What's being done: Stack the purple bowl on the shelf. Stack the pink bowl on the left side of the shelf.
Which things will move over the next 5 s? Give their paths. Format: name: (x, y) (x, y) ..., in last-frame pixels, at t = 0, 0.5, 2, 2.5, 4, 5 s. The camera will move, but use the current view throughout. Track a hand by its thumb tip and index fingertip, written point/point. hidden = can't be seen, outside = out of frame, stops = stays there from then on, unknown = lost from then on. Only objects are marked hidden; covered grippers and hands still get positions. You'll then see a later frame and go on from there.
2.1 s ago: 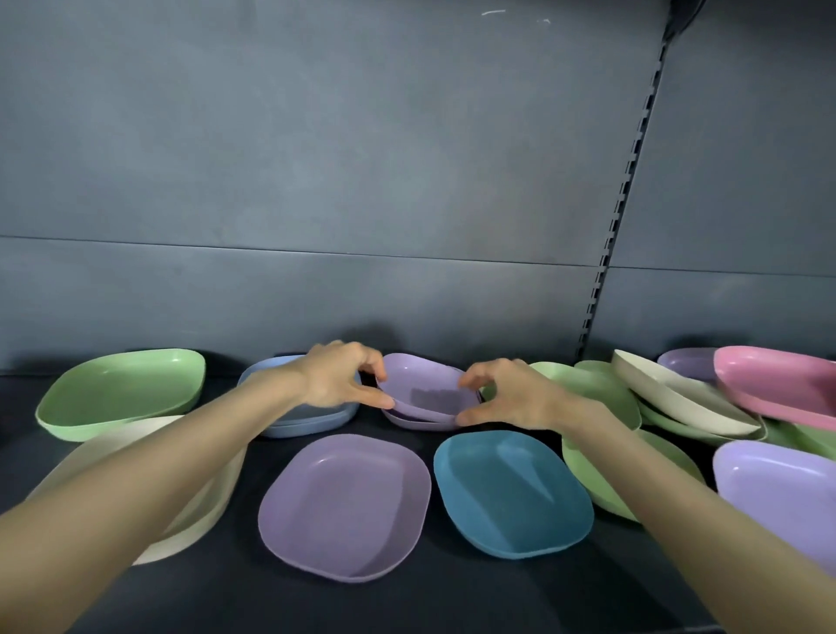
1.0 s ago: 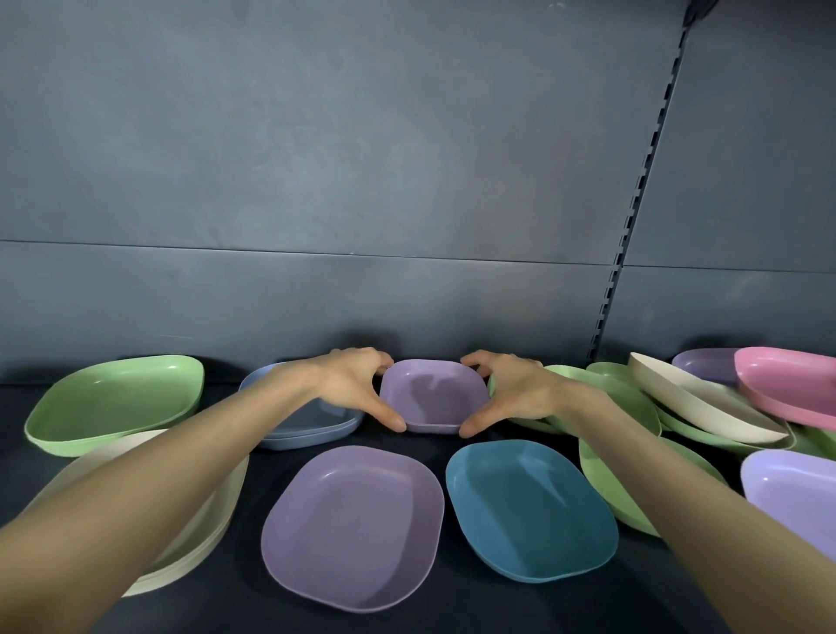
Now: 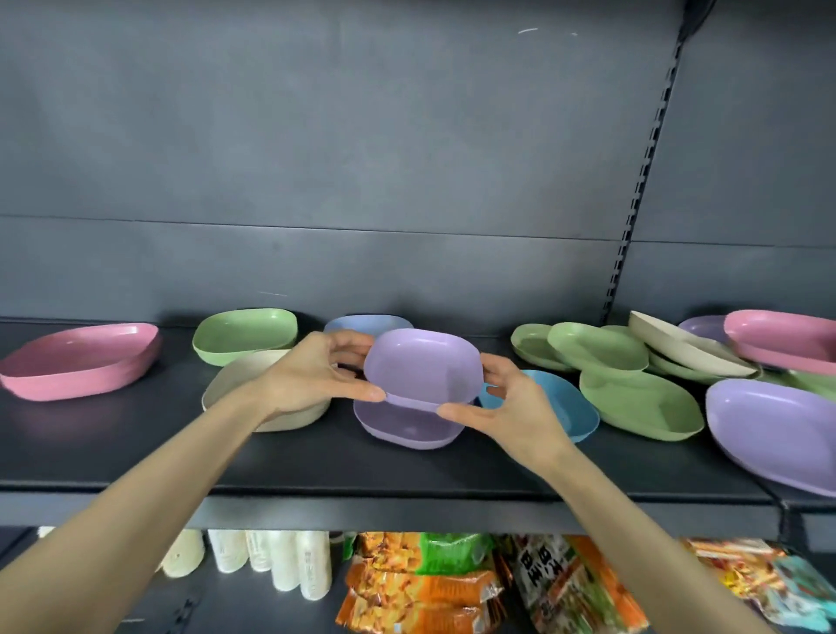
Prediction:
purple bowls (nested pair): (423, 369) (412, 393) (394, 395) stops
pink bowl: (786, 340) (786, 340) (786, 340) (786, 340) (788, 341) (687, 293)
left hand: (378, 399)/(383, 350) (367, 414)/(371, 386) (363, 411)/(348, 387) (467, 351)/(465, 314) (777, 362)/(748, 320) (695, 328)/(620, 284)
right hand: (439, 406)/(466, 351) (414, 427)/(448, 397) (410, 426)/(438, 397) (580, 354)/(586, 330) (833, 335)/outside (738, 302)/(713, 254)

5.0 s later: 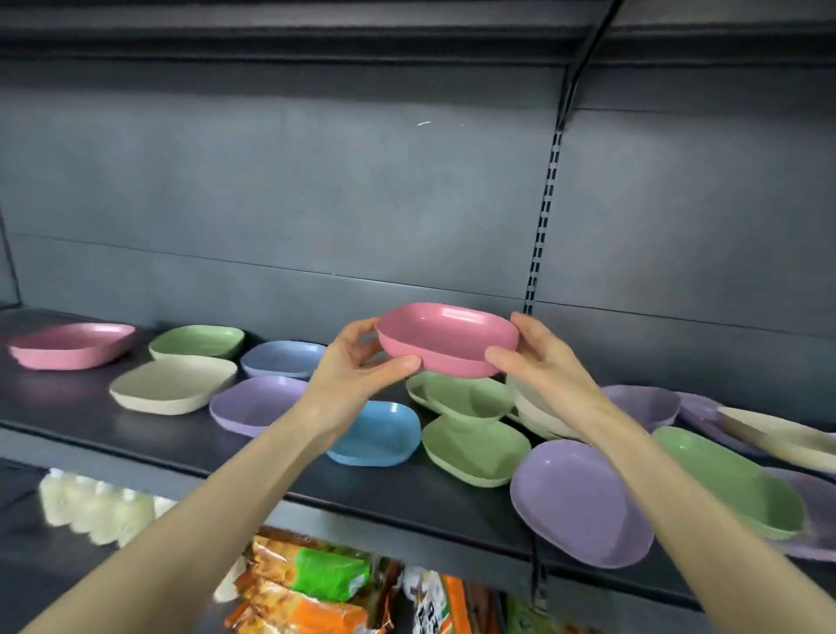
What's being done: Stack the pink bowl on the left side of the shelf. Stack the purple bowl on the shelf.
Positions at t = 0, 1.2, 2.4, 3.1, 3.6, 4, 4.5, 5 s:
pink bowl: (447, 339) (41, 303) (56, 329) (63, 333) (76, 336) stops
left hand: (421, 366)/(398, 326) (14, 326)/(20, 299) (22, 353)/(38, 324) (23, 354)/(40, 326) (24, 318)/(47, 293) (88, 286)/(122, 241) (199, 356)/(243, 275) (428, 425)/(458, 345)
right hand: (484, 351)/(504, 311) (50, 316)/(90, 299) (70, 345)/(76, 328) (66, 349)/(83, 335) (95, 318)/(132, 305) (173, 310)/(211, 277) (333, 407)/(389, 342) (559, 480)/(590, 415)

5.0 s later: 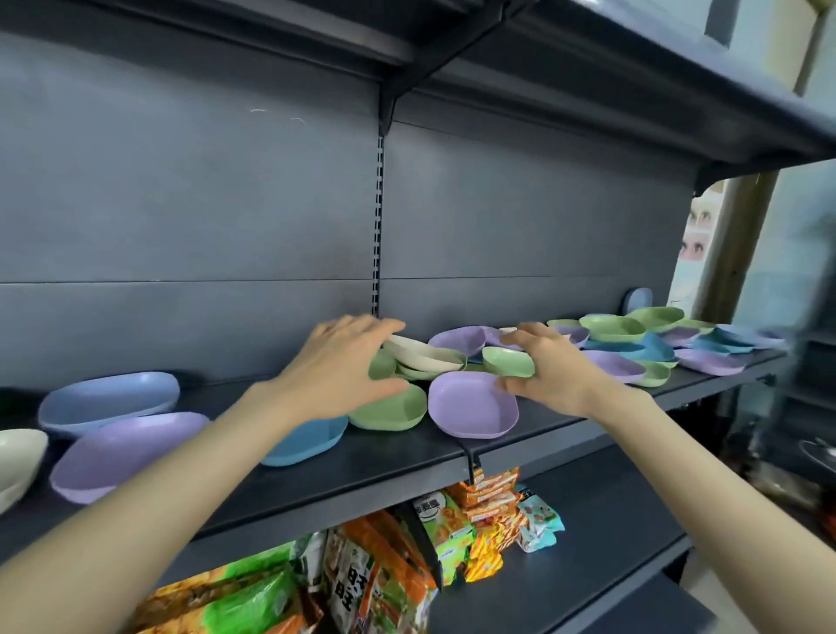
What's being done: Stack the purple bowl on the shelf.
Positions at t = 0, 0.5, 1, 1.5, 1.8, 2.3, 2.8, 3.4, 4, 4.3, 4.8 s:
purple bowl: (472, 404) (472, 404) (476, 404) (475, 389) (422, 379) (224, 404) (133, 436) (142, 443) (149, 444) stops
left hand: (416, 375)/(408, 312) (469, 414)/(461, 357) (479, 441)/(440, 370) (474, 427)/(445, 370) (415, 420)/(395, 372) (210, 459)/(174, 412) (98, 481)/(91, 446) (106, 474)/(94, 446) (100, 478)/(95, 453) (93, 478)/(86, 447) (95, 463)/(85, 441)
right hand: (496, 380)/(494, 337) (498, 398)/(496, 359) (512, 424)/(485, 358) (513, 407)/(487, 350) (467, 401)/(444, 355) (269, 433)/(274, 361) (171, 453)/(183, 403) (178, 452)/(184, 413) (199, 453)/(196, 416) (200, 450)/(211, 409) (210, 420)/(208, 393)

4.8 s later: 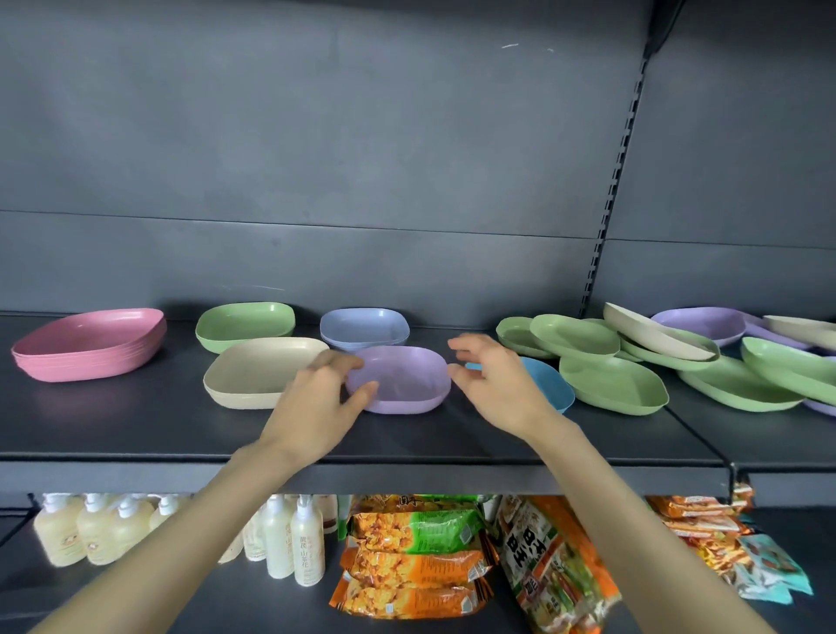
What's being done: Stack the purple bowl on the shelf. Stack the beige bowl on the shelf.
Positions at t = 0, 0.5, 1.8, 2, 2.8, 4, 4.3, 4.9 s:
beige bowl: (656, 333) hidden (658, 330) (633, 303) (394, 285) (291, 367) (288, 367) (280, 363)
left hand: (372, 379)/(361, 359) (503, 306)/(497, 265) (660, 336)/(639, 318) (636, 317)/(618, 300) (380, 315)/(372, 265) (222, 394)/(227, 347) (215, 393)/(225, 351) (264, 346)/(269, 305)
right hand: (453, 362)/(448, 337) (586, 300)/(587, 269) (678, 315)/(674, 301) (669, 286)/(656, 281) (433, 294)/(426, 271) (267, 382)/(308, 356) (273, 389)/(317, 367) (368, 332)/(381, 299)

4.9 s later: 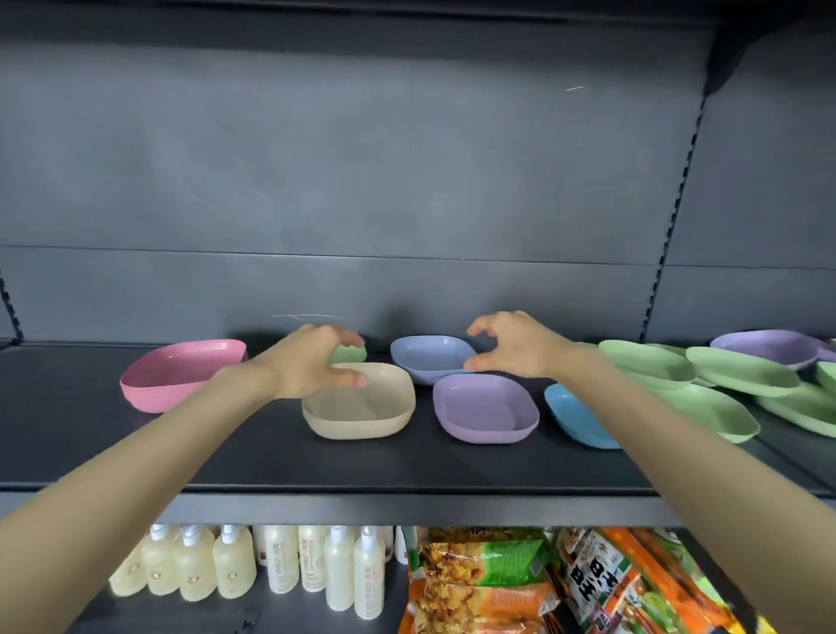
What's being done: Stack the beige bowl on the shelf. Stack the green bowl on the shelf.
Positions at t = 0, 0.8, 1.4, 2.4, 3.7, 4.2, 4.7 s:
green bowl: (742, 370) (742, 370) (742, 370) (740, 368) (653, 351) (653, 347) (617, 339)
green bowl: (647, 363) (647, 363) (647, 363) (647, 363) (647, 363) (647, 363) (609, 356)
left hand: (369, 377)/(364, 337) (725, 347)/(710, 288) (700, 353)/(678, 310) (731, 380)/(699, 335) (630, 372)/(614, 344) (623, 371)/(615, 344) (590, 362)/(583, 337)
right hand: (464, 362)/(468, 330) outside/(813, 288) (783, 356)/(762, 314) (789, 388)/(750, 343) (678, 379)/(660, 328) (675, 379)/(654, 326) (632, 366)/(620, 319)

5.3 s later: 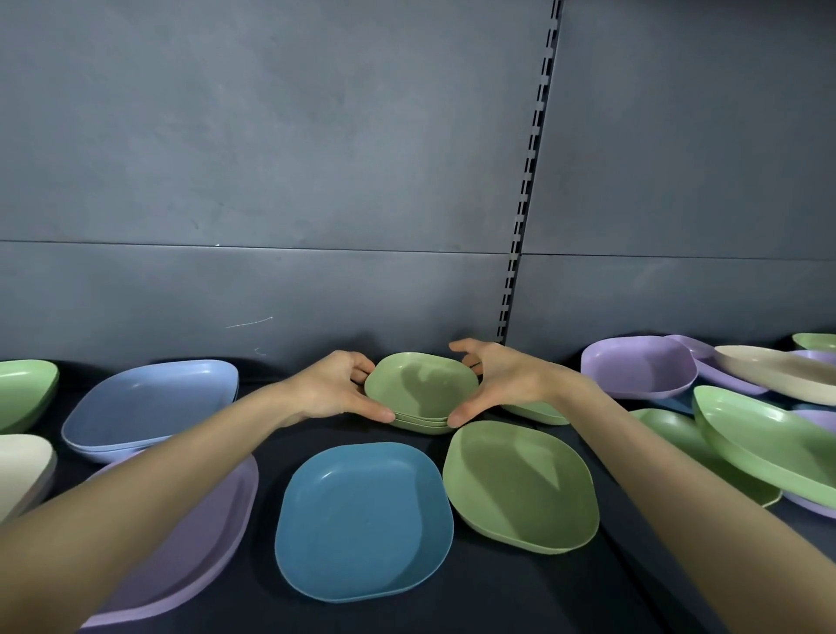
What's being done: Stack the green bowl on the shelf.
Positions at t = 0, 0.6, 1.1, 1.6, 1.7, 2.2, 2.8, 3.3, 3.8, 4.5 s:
green bowl: (421, 386) (386, 391) (408, 407) stops
green bowl: (421, 405) (388, 409) hidden hidden hidden hidden hidden hidden hidden hidden
green bowl: (521, 486) (521, 486) (521, 486) (520, 485) (521, 488) (545, 424) (545, 375) (539, 384) (496, 351) (384, 379)
green bowl: (538, 410) (538, 410) (538, 410) (538, 410) (538, 410) (538, 410) (538, 410) (542, 403) (500, 374) (387, 404)
left hand: (391, 422)/(385, 379) (360, 427)/(347, 401) (429, 410)/(422, 367) (496, 543)/(481, 429) (509, 561)/(480, 433) (531, 491)/(502, 404) (525, 408)/(506, 365) (515, 411)/(503, 377) (466, 386)/(462, 346) (361, 420)/(352, 383)
right hand: (448, 423)/(449, 341) (428, 426)/(425, 352) (509, 414)/(514, 364) (587, 566)/(571, 473) (584, 582)/(569, 465) (592, 484)/(592, 426) (563, 415)/(567, 389) (559, 417)/(598, 416) (525, 390)/(535, 366) (417, 411)/(428, 372)

